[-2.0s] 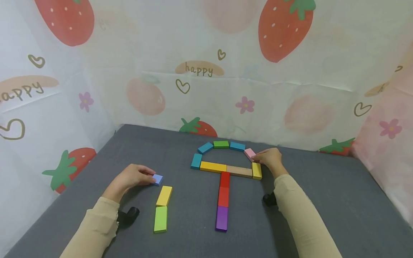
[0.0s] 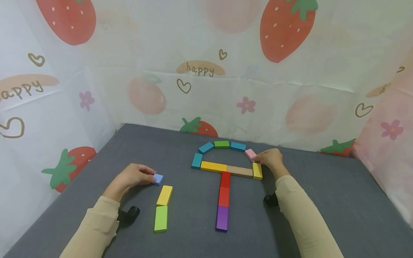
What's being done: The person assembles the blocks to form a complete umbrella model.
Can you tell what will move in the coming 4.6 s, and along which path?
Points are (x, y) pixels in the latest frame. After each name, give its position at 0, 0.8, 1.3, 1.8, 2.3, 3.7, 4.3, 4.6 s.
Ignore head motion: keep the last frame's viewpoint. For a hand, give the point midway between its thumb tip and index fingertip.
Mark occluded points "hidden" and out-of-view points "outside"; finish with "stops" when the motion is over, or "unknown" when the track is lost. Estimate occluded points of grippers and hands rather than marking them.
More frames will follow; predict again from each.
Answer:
small light blue square block: (158, 179) (158, 179) (158, 178) (158, 179) (158, 179) (158, 179) (163, 176) (171, 176)
left hand: (158, 175) (158, 174) (158, 173) (158, 174) (158, 175) (158, 174) (162, 173) (170, 173)
right hand: (250, 155) (250, 155) (253, 148) (242, 143) (239, 144) (241, 141) (249, 157) (244, 171)

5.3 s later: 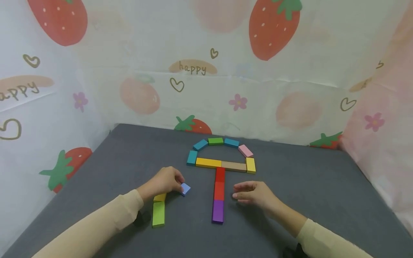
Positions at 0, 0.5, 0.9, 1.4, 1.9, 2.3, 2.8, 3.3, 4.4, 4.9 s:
small light blue square block: (185, 188) (191, 202) stops
light yellow rectangular block: (159, 197) (159, 197) (159, 197) (161, 189) (170, 181) (204, 226) (209, 234) stops
left hand: (183, 184) (188, 197) (169, 182) (162, 186) (170, 184) (201, 223) (206, 233) (209, 233) (208, 233) (206, 230)
right hand: (229, 186) (225, 199) (225, 205) (223, 208) (224, 209) (222, 215) (218, 226) stops

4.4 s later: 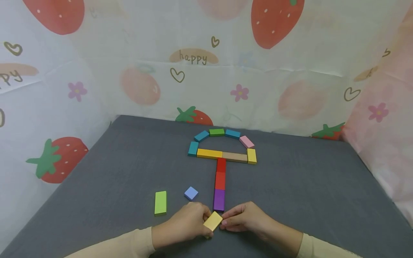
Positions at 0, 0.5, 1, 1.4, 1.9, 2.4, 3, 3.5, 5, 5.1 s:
small light blue square block: (191, 193) (191, 193) (191, 193) (191, 193) (192, 194) (173, 180) stops
lime green rectangular block: (161, 203) (161, 203) (161, 203) (169, 207) (175, 212) (175, 212) (184, 211) (191, 212) (195, 214) (195, 214)
left hand: (209, 222) (208, 220) (164, 191) (170, 202) (193, 192) (174, 182) (182, 203) (188, 205) (192, 207) (192, 207)
right hand: (218, 214) (218, 215) (224, 205) (210, 189) (201, 187) (217, 188) (227, 196) (227, 199) (220, 196) (220, 196)

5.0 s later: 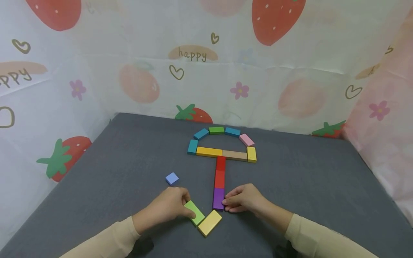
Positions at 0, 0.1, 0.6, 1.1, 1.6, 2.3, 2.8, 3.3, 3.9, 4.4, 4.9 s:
left hand: (191, 206) (191, 206) (191, 204) (191, 205) (190, 205) (187, 194) (171, 170) (182, 191) (186, 198) (187, 200) (189, 199)

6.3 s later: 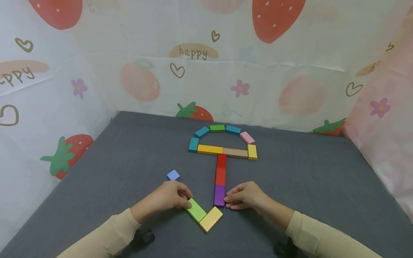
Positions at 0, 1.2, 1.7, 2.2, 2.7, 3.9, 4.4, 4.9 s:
small light blue square block: (173, 175) (173, 175) (181, 179) (190, 184) (196, 189) (198, 194) (198, 194) hidden
left hand: (190, 197) (174, 170) (181, 173) (189, 178) (196, 182) (197, 187) (196, 187) unknown

